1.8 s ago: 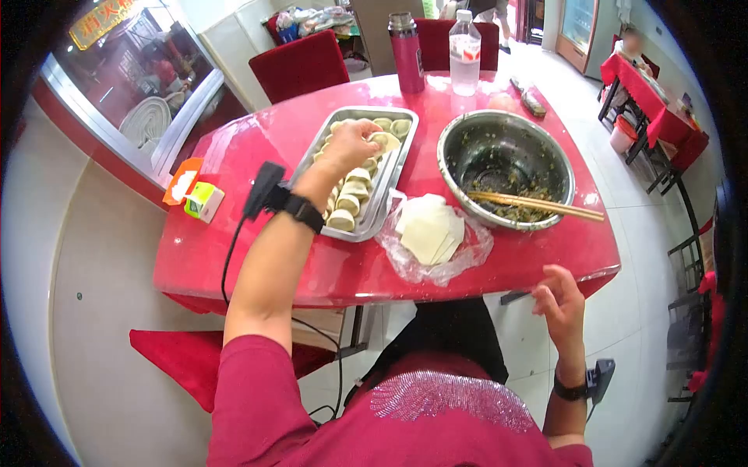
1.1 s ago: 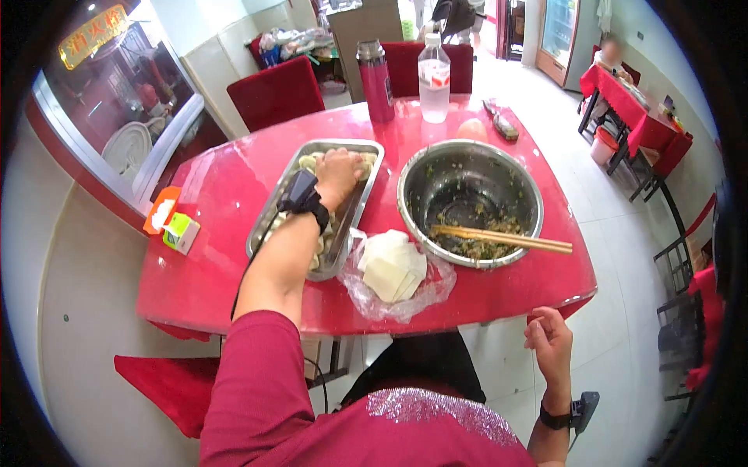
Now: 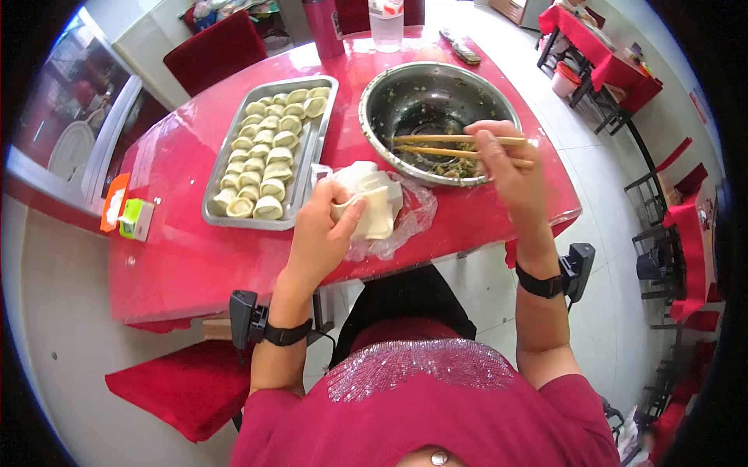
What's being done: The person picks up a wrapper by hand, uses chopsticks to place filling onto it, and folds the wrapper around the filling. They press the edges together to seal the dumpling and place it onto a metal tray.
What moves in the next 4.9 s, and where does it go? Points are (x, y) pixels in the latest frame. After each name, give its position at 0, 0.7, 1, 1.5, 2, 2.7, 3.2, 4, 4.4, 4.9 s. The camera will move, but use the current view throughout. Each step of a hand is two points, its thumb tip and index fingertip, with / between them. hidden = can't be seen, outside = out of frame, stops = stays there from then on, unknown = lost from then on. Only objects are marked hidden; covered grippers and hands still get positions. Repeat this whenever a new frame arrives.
pair of wooden chopsticks: (460, 146) (528, 148) (534, 140) (505, 141) (514, 144) (480, 162) (480, 164) (474, 150) (485, 145) (504, 156)
square dumpling wrapper: (360, 210) (324, 203) (352, 235) (367, 243) (385, 252) (380, 241) (374, 220) (373, 226) stops
left hand: (359, 200)/(345, 202) (321, 164)/(322, 156) (364, 193)/(363, 183) (378, 183)/(384, 182) (393, 193)/(402, 190) (387, 186)/(392, 176) (375, 173)/(381, 160) (374, 184)/(381, 165) (379, 186)/(384, 168) unknown
right hand: (486, 134)/(479, 129) (582, 121)/(562, 124) (573, 105)/(559, 115) (552, 106)/(534, 117) (563, 118)/(548, 124) (532, 137)/(514, 143) (564, 137)/(540, 138) (519, 126)/(505, 131) (537, 122)/(521, 126) (555, 129)/(537, 139)

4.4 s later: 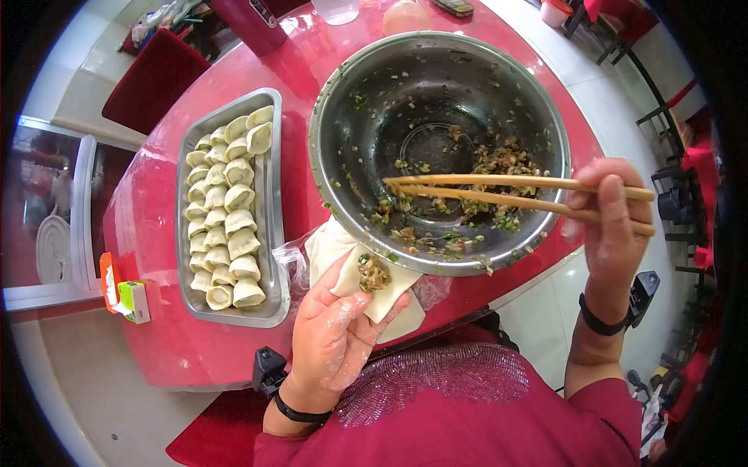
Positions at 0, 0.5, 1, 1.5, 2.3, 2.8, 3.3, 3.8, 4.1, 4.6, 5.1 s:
pair of wooden chopsticks: (521, 191) (552, 215) (537, 212) (538, 213) (537, 223) (525, 228) (518, 278) (552, 222) (533, 209) (511, 187) (511, 187)
square dumpling wrapper: (375, 278) (376, 278) (376, 277) (376, 277) (376, 276) (376, 275) (374, 282) (371, 283) (366, 297) (376, 337) (388, 397)
right hand: (614, 172)/(586, 172) (643, 196)/(609, 197) (627, 182)/(599, 190) (618, 189)/(593, 196) (619, 195)/(595, 200) (625, 196)/(596, 201) (666, 286)/(631, 274) (667, 242)/(639, 232) (614, 204)/(591, 202) (534, 326)/(549, 298) (411, 393)/(406, 391)

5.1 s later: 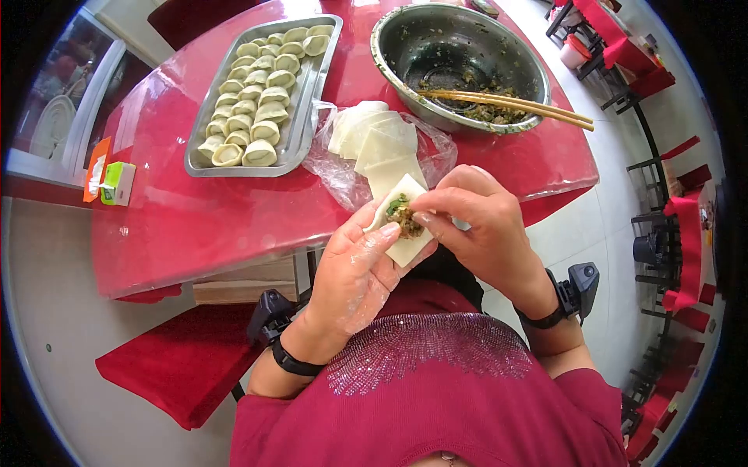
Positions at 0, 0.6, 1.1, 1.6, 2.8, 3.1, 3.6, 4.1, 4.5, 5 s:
square dumpling wrapper: (403, 219) (387, 230) (402, 234) (413, 242) (433, 243) (443, 246) (438, 254) (318, 236) (326, 231) (339, 206)
left hand: (392, 222)/(408, 189) (344, 220)/(388, 198) (391, 226)/(411, 210) (403, 230)/(420, 213) (439, 263)/(434, 217) (437, 260)/(447, 229) (429, 260)/(436, 239) (297, 241)/(301, 219) (305, 231)/(309, 210) (298, 220)/(313, 202)
right hand: (428, 217)/(427, 204) (429, 260)/(425, 245) (434, 261)/(429, 247) (442, 268)/(440, 258) (446, 244)/(464, 232) (453, 254)/(463, 221) (447, 259)/(453, 239) (348, 233)/(339, 196) (340, 222)/(341, 210) (364, 191)/(366, 181)

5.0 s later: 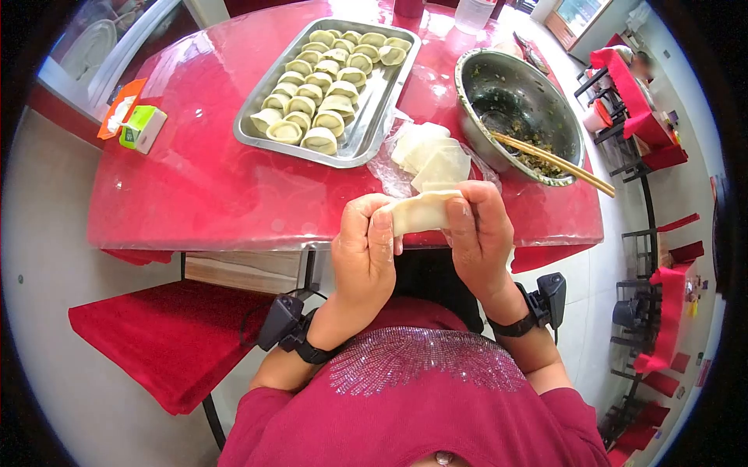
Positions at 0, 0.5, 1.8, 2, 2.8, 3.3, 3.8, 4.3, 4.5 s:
square dumpling wrapper: (421, 212) (426, 222) (445, 253) (447, 249) (442, 234) (450, 223) (453, 229) (441, 186) (444, 192)
left hand: (384, 215)/(393, 202) (390, 213)/(387, 207) (429, 245)/(431, 231) (436, 248)/(436, 230) (415, 249)/(411, 231) (424, 236)/(423, 220) (419, 237)/(421, 228) (427, 201)/(423, 203) (431, 202)/(435, 203)
right hand: (446, 204)/(448, 197) (445, 213)/(448, 200) (451, 247)/(455, 234) (456, 245)/(459, 234) (464, 247)/(465, 226) (467, 236)/(473, 218) (473, 236)/(480, 229) (456, 194)/(441, 204) (450, 201)/(439, 212)

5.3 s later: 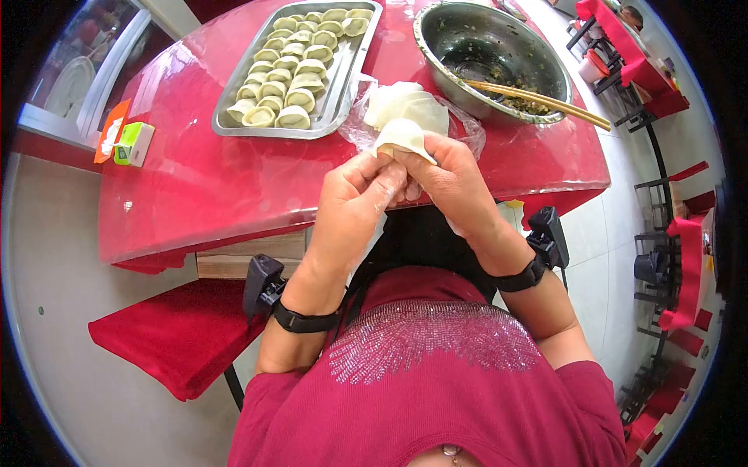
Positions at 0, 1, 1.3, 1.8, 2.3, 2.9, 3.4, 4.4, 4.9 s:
pair of wooden chopsticks: (539, 99) (539, 99) (539, 99) (539, 99) (539, 99) (539, 99) (532, 91) (578, 102) (609, 107)
square dumpling wrapper: (401, 139) (403, 146) (345, 26) (354, 30) (358, 32) (354, 33) stops
square dumpling wrapper: (427, 154) (427, 154) (427, 154) (427, 154) (427, 154) (438, 162) (425, 144) (412, 120) (455, 127)
left hand: (397, 166)/(409, 159) (400, 145)/(392, 119) (345, 30)/(339, 25) (346, 29)/(340, 28) (354, 27)/(353, 21) (439, 175)/(437, 143) (433, 172)/(426, 162) (415, 114)/(422, 99) (463, 121)/(463, 105)
right hand: (394, 156)/(382, 152) (410, 173)/(411, 122) (475, 176)/(472, 141) (528, 181)/(523, 160) (521, 178)/(515, 161) (527, 163)/(526, 149) (588, 99)/(581, 96) (624, 108)/(606, 102) (656, 94)/(638, 93)

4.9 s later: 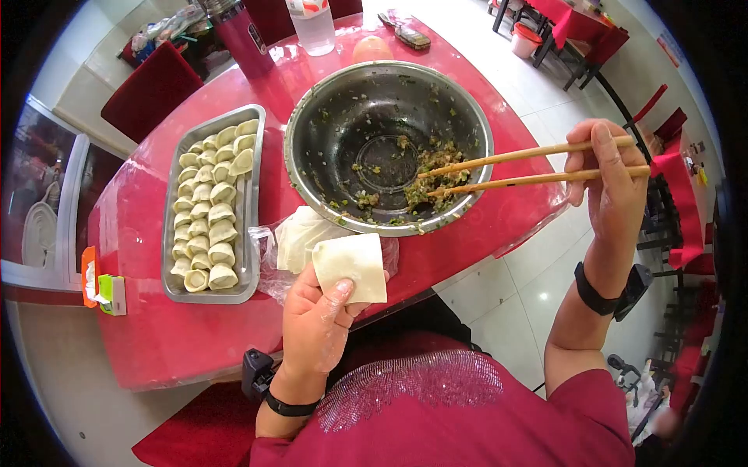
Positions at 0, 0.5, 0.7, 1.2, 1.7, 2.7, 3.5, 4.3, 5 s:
pair of wooden chopsticks: (535, 167) (506, 149) (490, 153) (456, 168) (457, 202) (483, 251) (426, 199) stops
square dumpling wrapper: (351, 267) (365, 268) (368, 268) (359, 270) (339, 246) (342, 270) (351, 317) (335, 339) (339, 341)
left hand: (346, 281)/(349, 248) (356, 271)/(365, 244) (358, 267)/(368, 243) (349, 275)/(362, 249) (324, 263)/(333, 223) (336, 309)/(331, 248) (320, 329)/(344, 298) (310, 351)/(327, 326) (326, 351)/(337, 328)
right hand: (605, 125)/(577, 132) (557, 99)/(535, 119) (542, 92)/(520, 117) (525, 117)/(506, 128) (606, 163)/(567, 164) (626, 234)/(580, 233) (387, 320)/(382, 314) (369, 371)/(349, 368) (368, 369)/(353, 369)

